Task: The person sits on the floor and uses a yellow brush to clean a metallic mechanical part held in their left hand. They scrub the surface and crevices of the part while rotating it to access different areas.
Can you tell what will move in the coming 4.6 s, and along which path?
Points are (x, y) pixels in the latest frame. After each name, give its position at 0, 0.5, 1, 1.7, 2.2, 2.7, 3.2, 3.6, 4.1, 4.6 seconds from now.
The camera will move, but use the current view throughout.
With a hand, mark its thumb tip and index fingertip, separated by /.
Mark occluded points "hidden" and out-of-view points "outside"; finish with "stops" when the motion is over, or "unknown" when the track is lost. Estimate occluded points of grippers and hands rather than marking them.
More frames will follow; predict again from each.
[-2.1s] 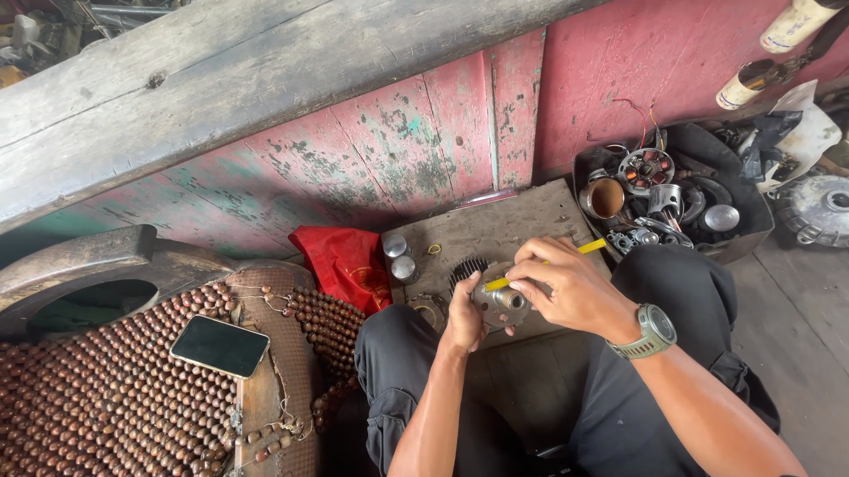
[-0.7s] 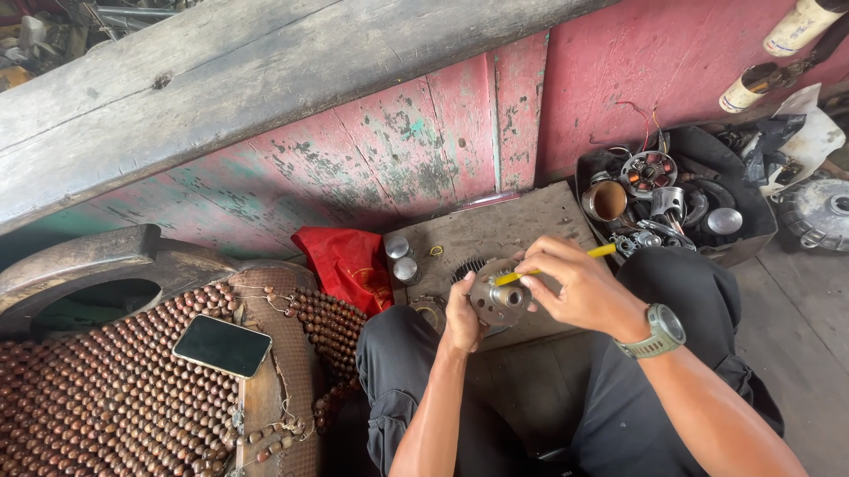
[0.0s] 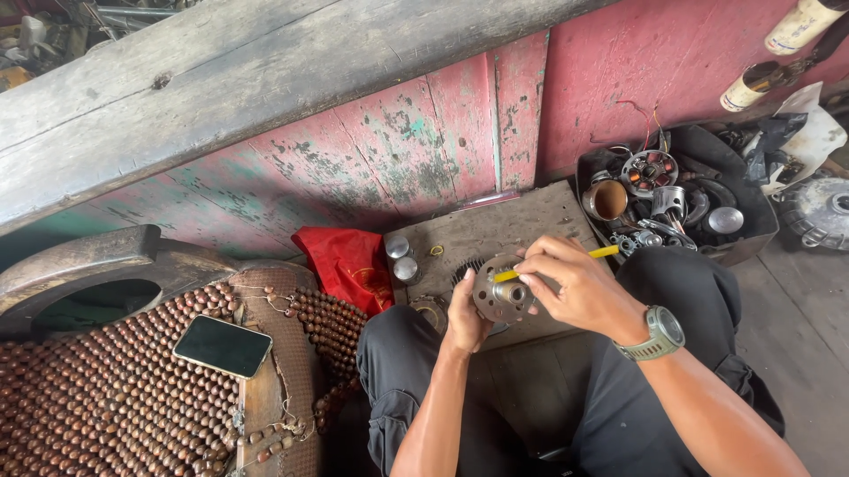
left hand: (465, 260)/(519, 265) (469, 261)/(523, 258) (464, 257)/(521, 258) (449, 257)/(513, 254) (450, 251)/(520, 259) (450, 259)/(513, 257) stops

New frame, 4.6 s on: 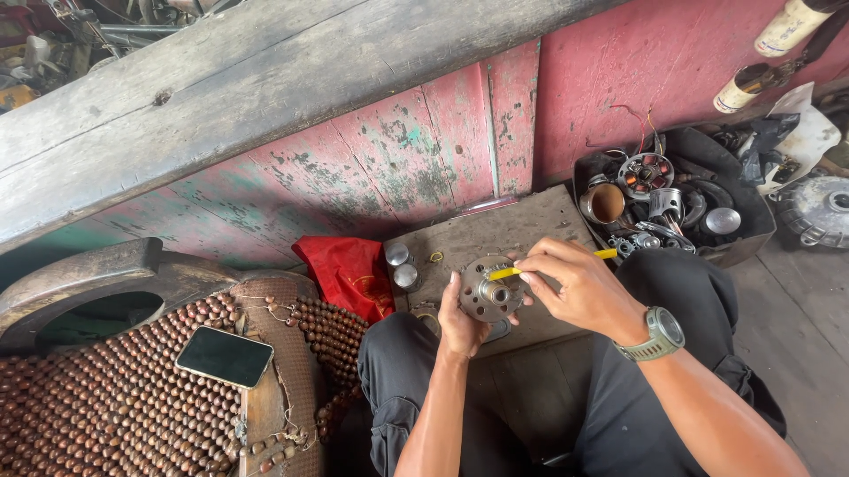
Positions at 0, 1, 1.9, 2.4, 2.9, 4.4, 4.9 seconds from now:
left hand: (450, 264)/(511, 261) (458, 265)/(519, 277) stops

